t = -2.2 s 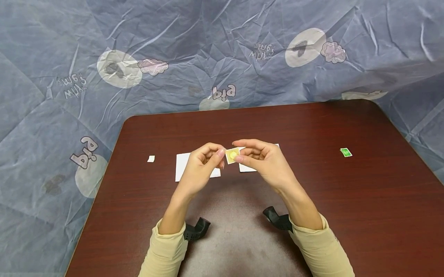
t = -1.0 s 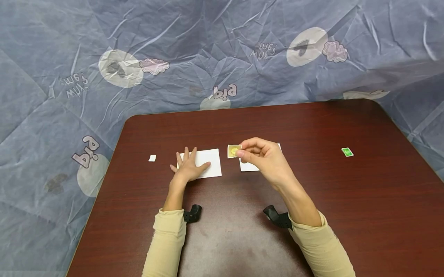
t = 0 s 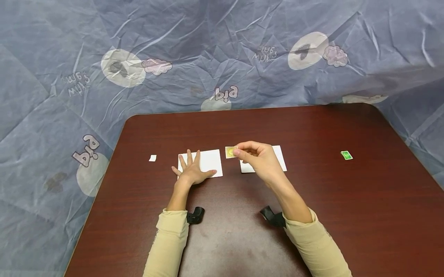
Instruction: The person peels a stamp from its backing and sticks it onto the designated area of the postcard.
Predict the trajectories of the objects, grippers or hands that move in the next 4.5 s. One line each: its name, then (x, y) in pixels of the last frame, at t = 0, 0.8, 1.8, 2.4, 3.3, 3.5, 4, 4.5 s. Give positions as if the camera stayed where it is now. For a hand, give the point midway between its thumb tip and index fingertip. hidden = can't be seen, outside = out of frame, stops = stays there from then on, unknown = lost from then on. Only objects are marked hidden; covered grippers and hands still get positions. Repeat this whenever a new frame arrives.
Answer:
yellow stamp: (232, 152) (223, 150) (217, 154) stops
right hand: (239, 151) (229, 149) (222, 154) stops

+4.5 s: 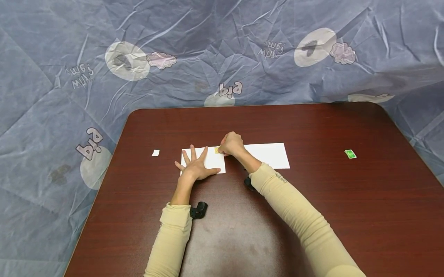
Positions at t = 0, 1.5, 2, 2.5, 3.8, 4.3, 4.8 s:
right hand: (224, 149) (225, 150) (225, 137) (225, 139) unknown

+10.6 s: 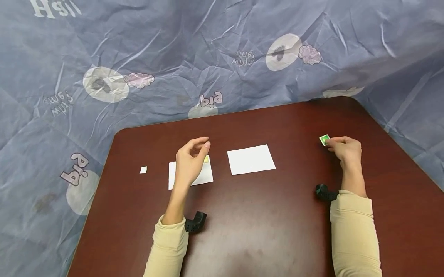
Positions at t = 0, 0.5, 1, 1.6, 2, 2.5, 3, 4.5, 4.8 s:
green stamp with white backing: (325, 140) (289, 131) (245, 150) (236, 149) (234, 155) (232, 154) (232, 155) (229, 146) (227, 149)
left hand: (214, 142) (227, 142) (239, 148) (236, 150) (238, 152) (235, 150) (234, 150) (234, 149) (230, 148)
right hand: (331, 141) (297, 128) (252, 144) (242, 152) (241, 157) (238, 161) (237, 161) (237, 153) (235, 155)

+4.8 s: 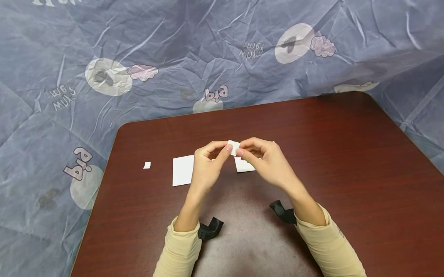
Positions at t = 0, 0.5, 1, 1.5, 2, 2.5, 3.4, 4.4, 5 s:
left hand: (237, 146) (241, 147) (240, 144) (239, 144) (236, 147) (241, 148) (243, 156) stops

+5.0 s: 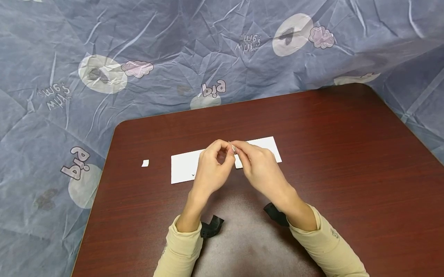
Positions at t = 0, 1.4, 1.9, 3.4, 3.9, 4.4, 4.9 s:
left hand: (236, 153) (236, 154) (235, 154) (232, 155) (231, 155) stops

